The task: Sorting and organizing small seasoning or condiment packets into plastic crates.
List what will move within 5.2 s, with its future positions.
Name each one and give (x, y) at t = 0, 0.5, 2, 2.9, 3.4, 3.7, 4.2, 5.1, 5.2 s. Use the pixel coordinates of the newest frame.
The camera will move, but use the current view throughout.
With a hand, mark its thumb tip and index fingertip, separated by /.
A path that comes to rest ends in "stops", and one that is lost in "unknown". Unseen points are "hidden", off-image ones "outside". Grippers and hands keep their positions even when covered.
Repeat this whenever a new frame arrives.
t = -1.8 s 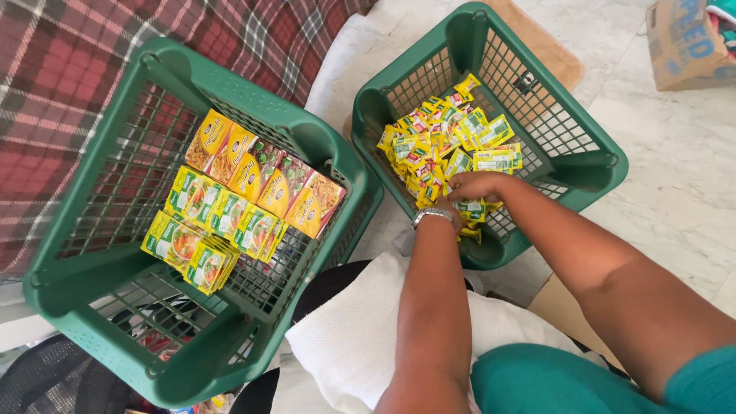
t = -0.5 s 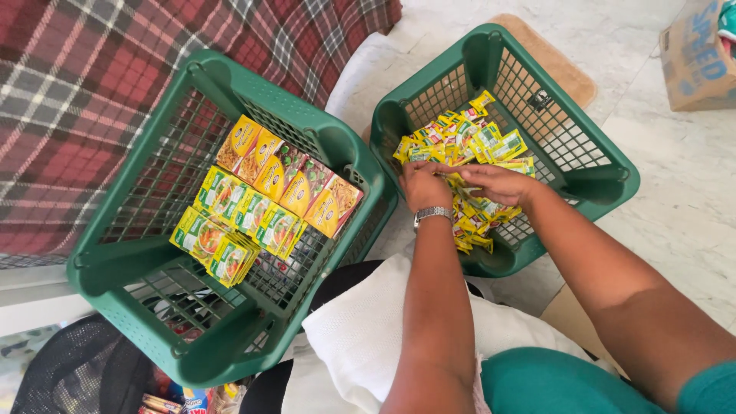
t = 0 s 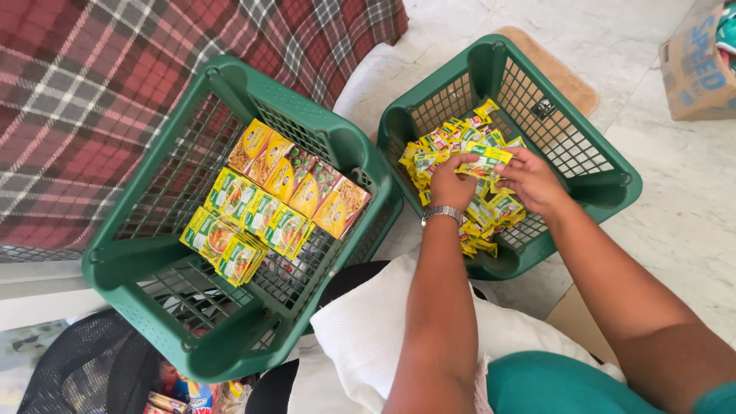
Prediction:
yellow-green Knorr seasoning packet: (484, 160) (489, 129) (319, 201) (251, 219) (254, 222) (253, 221) (254, 221) (248, 210) (248, 210)
left hand: (469, 178)/(475, 161) (465, 137)/(459, 123) (291, 244)/(268, 226) (244, 259)/(222, 243) (258, 255)/(231, 242) (260, 254)/(233, 242) (257, 251)/(225, 239) (403, 199)/(397, 174) (451, 178)/(448, 156)
right hand: (501, 166)/(499, 153) (511, 142)/(505, 134) (332, 223)/(322, 215) (281, 228)/(245, 224) (284, 234)/(252, 226) (277, 238)/(253, 228) (256, 227)/(230, 228) (480, 152)/(472, 139) (487, 151)/(479, 138)

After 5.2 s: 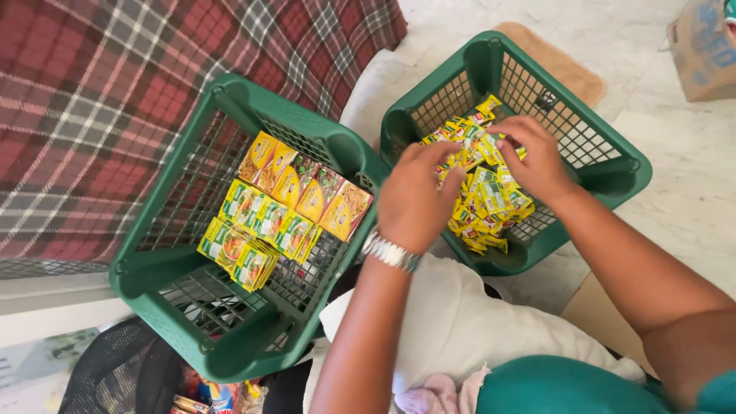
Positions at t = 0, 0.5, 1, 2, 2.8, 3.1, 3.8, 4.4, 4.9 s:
yellow-green Knorr seasoning packet: hidden hidden hidden hidden (485, 188) (489, 186) (488, 140) (511, 116) (503, 116)
left hand: (461, 172)/(457, 149) (465, 212)/(462, 206) (461, 220)/(460, 215) (464, 225)/(462, 219) (482, 205)/(471, 195) (473, 194)/(465, 187) (473, 139)/(468, 138) (491, 132)/(476, 111) (492, 121)/(472, 108)
right hand: (498, 145)/(489, 132) (500, 195)/(494, 176) (483, 195)/(463, 163) (484, 216)/(477, 179) (483, 205)/(471, 194) (490, 195)/(482, 178) (512, 135)/(503, 137) (527, 122)/(540, 79) (524, 124)/(521, 106)

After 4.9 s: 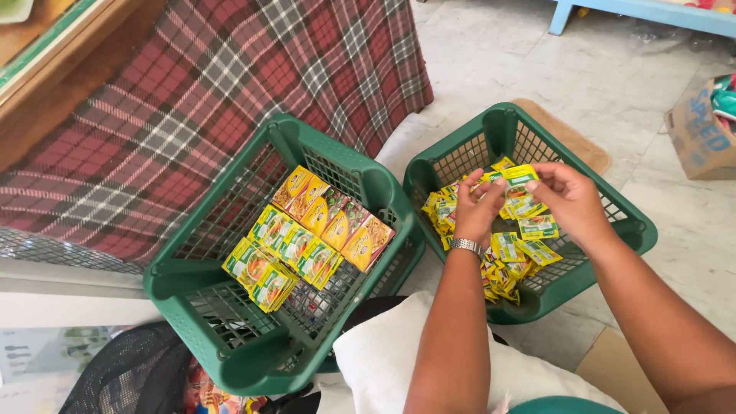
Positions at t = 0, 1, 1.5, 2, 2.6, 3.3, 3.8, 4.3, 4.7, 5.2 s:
yellow-green Knorr seasoning packet: (511, 179) (528, 162) (510, 145) (502, 139) (373, 177) (256, 225) (256, 233) stops
left hand: (501, 183)/(483, 171) (505, 173)/(498, 163) (501, 163)/(500, 151) (485, 156)/(486, 148) (339, 210)/(330, 196) (236, 263)/(214, 249) (246, 265)/(224, 254) (252, 265)/(241, 253) (249, 267)/(232, 252) (281, 251)/(272, 233)
right hand: (529, 187)/(526, 172) (538, 174)/(540, 162) (511, 174)/(510, 155) (515, 156)/(517, 133) (382, 204)/(371, 184) (265, 249)/(243, 224) (265, 253)/(248, 235) (256, 258)/(245, 240) (252, 252)/(239, 238) (272, 250)/(255, 240)

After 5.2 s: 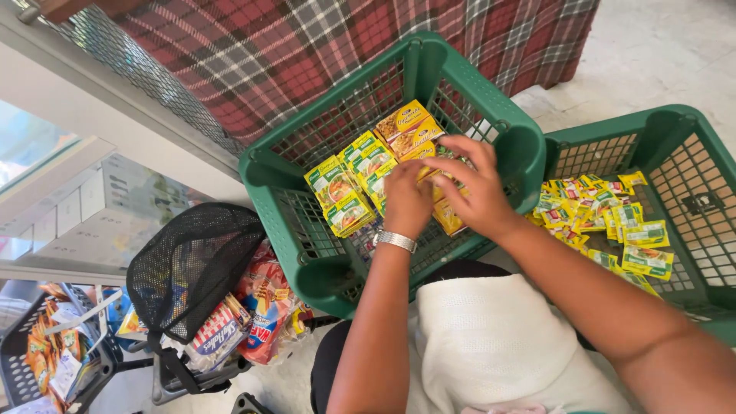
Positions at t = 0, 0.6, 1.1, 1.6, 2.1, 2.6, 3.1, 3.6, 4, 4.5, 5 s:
yellow-green Knorr seasoning packet: hidden hidden hidden hidden (591, 257) (596, 245) (626, 219) (658, 220) (680, 208) (704, 190) (466, 180)
left hand: (422, 181)/(420, 158) (589, 190)/(602, 168) (683, 230)/(691, 216) (585, 269)/(585, 262) (584, 272)/(577, 235) (583, 250)/(575, 246) (608, 229)/(600, 223) (642, 217)/(638, 212) (680, 206)/(688, 195) (674, 195)/(676, 173) (443, 190)/(435, 178)
right hand: (439, 177)/(430, 160) (672, 207)/(670, 192) (628, 234)/(627, 223) (601, 287)/(601, 250) (593, 268)/(578, 248) (612, 239)/(613, 233) (635, 238)/(632, 226) (668, 242)/(668, 230) (682, 231)/(681, 225) (720, 204)/outside (495, 219)/(492, 180)

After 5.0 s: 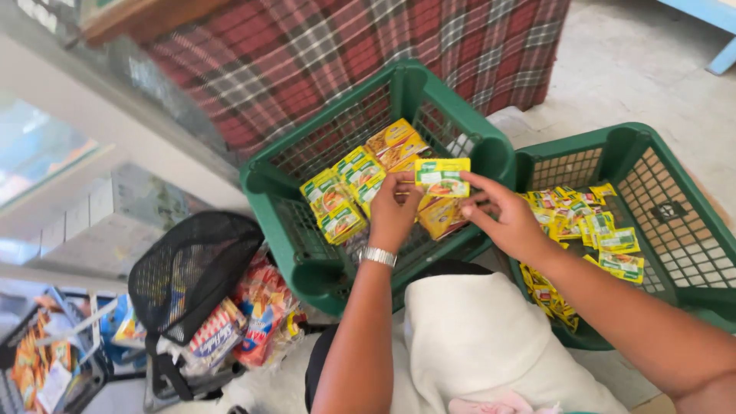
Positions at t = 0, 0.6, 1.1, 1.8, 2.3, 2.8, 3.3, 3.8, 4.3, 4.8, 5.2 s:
yellow-green Knorr seasoning packet: (443, 177) (395, 161) (370, 153) (363, 164) (362, 165) (358, 167) (358, 166) (357, 166) stops
white cloth: (474, 339) (474, 339) (474, 339) (474, 339) (474, 339) (474, 339) (474, 339) (474, 339) (474, 339) (474, 339) (421, 358)
left hand: (423, 187)/(416, 177) (382, 182)/(365, 171) (362, 173)/(344, 163) (362, 187)/(349, 172) (363, 190)/(352, 168) (365, 187)/(354, 168) (365, 189)/(356, 169) (365, 187)/(356, 168) (358, 190)/(352, 170) (374, 229)/(364, 226) (329, 352)/(321, 343)
right hand: (467, 211)/(464, 176) (394, 183)/(390, 149) (370, 164)/(362, 140) (371, 175)/(358, 158) (373, 178)/(362, 168) (368, 180)/(359, 165) (369, 180)/(360, 162) (366, 173)/(356, 158) (375, 171)/(362, 164) (461, 309)/(449, 284) (433, 277)/(432, 268)

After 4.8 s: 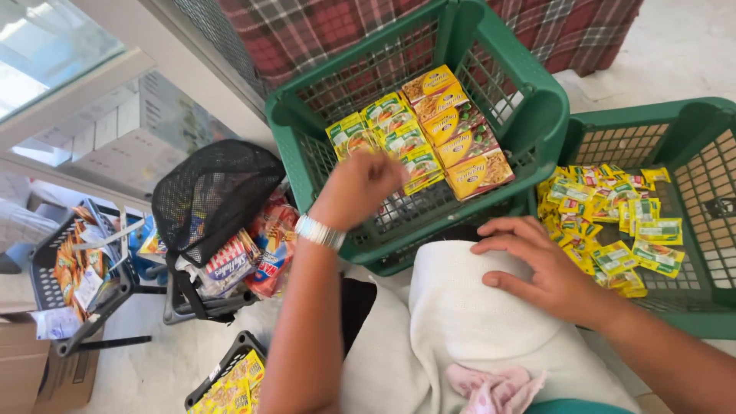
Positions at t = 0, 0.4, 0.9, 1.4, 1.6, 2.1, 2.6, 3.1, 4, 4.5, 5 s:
white cloth: (460, 322) (434, 328) (397, 327) (430, 306) (446, 313) (428, 312) (422, 311) (433, 320) stops
left hand: (402, 182)/(392, 178) (339, 304)/(332, 294) (236, 360)/(236, 362) (285, 331)/(277, 322) (309, 292)/(305, 282) (323, 279)/(325, 281) (318, 272)/(312, 271) (602, 245)/(581, 228) (594, 272)/(594, 263) (608, 271)/(613, 253) (611, 274)/(614, 243)
right hand: (488, 281)/(478, 253) (463, 243)/(463, 233) (367, 248)/(369, 240) (473, 241)/(478, 240) (479, 220)/(487, 218) (467, 236)/(461, 235) (465, 229)/(462, 229) (608, 235)/(595, 227) (627, 273)/(634, 243) (619, 255)/(616, 252) (636, 243)/(627, 218)

